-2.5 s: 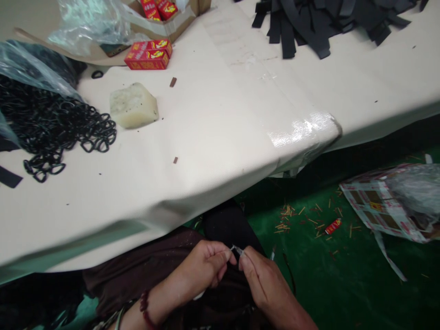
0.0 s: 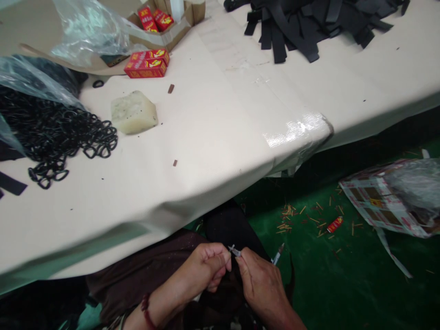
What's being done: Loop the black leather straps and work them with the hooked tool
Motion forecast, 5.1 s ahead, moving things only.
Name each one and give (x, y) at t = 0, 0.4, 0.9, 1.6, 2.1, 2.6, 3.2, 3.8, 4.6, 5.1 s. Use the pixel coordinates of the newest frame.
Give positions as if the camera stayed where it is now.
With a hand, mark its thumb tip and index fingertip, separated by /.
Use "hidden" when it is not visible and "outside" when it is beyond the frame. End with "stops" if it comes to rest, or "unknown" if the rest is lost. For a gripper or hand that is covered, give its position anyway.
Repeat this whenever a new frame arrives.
slim metal knife: (237, 253) (265, 235) (235, 252) (240, 244) (242, 239) (258, 227) (231, 251) (268, 231) hidden hidden
white-handled hooked awl: (208, 280) (216, 287) (212, 273) (213, 272) (199, 288) (195, 289) (193, 293) (194, 299) hidden hidden
left hand: (236, 253)/(227, 268) (235, 259)/(227, 278) (234, 255)/(228, 271) (225, 260)/(233, 271) (229, 253)/(230, 271) (227, 255)/(228, 273) (225, 260)/(216, 272) (222, 269)/(217, 289) (226, 260)/(231, 258) unknown
right hand: (241, 257)/(240, 271) (263, 243)/(259, 256) (237, 256)/(236, 269) (243, 249)/(243, 261) (233, 246)/(228, 247) (250, 230)/(249, 245) (234, 256)/(234, 273) (264, 234)/(259, 247) unknown

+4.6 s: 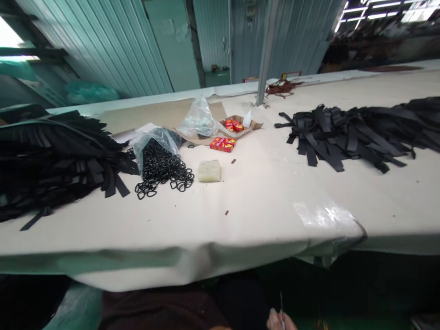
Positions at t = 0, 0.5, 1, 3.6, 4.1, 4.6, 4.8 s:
white-handled hooked awl: hidden hidden hidden hidden hidden (131, 171) (114, 167)

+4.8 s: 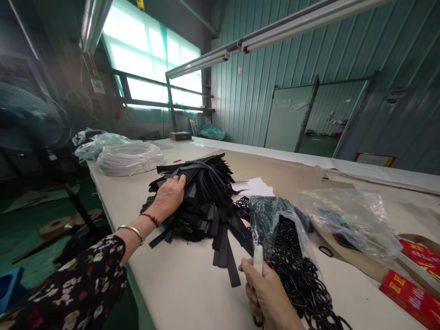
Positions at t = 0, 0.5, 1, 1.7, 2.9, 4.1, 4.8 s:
white-handled hooked awl: (258, 261) (222, 218) (204, 190) (211, 191) (218, 217) outside outside
bunch of black leather straps: hidden (192, 188) (186, 190) (196, 190) (201, 211) (228, 268) (228, 299)
left hand: (186, 187)/(186, 178) (189, 207)/(190, 193) (184, 202)/(179, 191) (193, 192)/(186, 181) (199, 207)/(193, 195) (233, 272)/(228, 255) (219, 315)/(217, 283)
right hand: (240, 255)/(242, 268) (208, 215)/(211, 227) (186, 191)/(199, 201) (195, 195)/(198, 201) (198, 218)/(196, 220) (227, 295)/(224, 298) outside

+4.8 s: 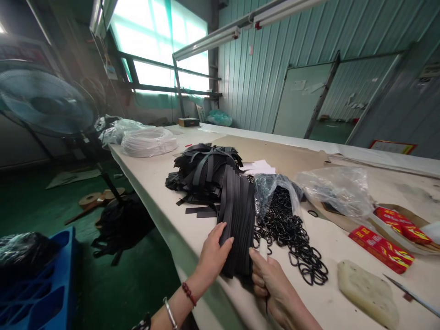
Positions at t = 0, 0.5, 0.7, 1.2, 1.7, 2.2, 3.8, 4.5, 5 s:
white-handled hooked awl: (263, 251) (262, 248) (262, 247) (260, 241) outside outside outside outside outside
single black leather strap: hidden hidden (211, 202) (223, 254) outside outside outside outside outside
left hand: (230, 238)/(228, 224) (215, 198)/(214, 198) (216, 194)/(215, 193) (224, 275)/(224, 292) (284, 309)/(288, 312) outside outside outside outside

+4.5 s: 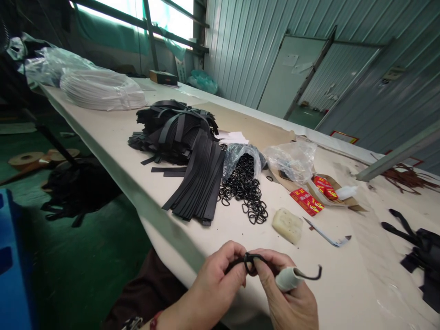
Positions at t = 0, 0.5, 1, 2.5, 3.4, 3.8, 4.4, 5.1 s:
white-handled hooked awl: (288, 279) (268, 324) hidden (253, 295) outside outside (268, 298) (287, 271)
single black leather strap: (241, 260) (231, 266) (221, 272) (224, 277) (242, 279) (241, 277) (241, 269) (259, 250)
small black ring: (248, 261) (237, 281) hidden hidden hidden hidden hidden hidden
left hand: (248, 263)/(249, 267) (231, 260)/(241, 274) (229, 277)/(237, 264) (232, 287)/(239, 297) (240, 295)/(254, 290) (236, 294)/(254, 290) (246, 281)/(256, 279) (264, 258)/(268, 266)
right hand: (258, 256)/(255, 254) (249, 303)/(244, 287) unknown

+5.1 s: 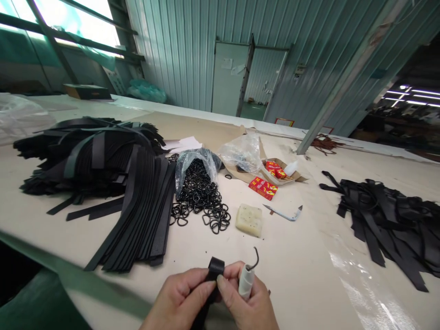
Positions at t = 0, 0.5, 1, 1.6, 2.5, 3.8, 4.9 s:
white-handled hooked awl: (246, 282) (283, 214) (265, 210) (299, 249) (271, 280) (228, 321) outside
single black leather strap: (214, 272) hidden hidden (207, 269) (212, 291) outside outside
right hand: (226, 272)/(227, 281) (275, 208)/(268, 211) (254, 206)/(254, 210) (298, 229)/(285, 242) (266, 261)/(253, 275) (201, 325)/outside outside

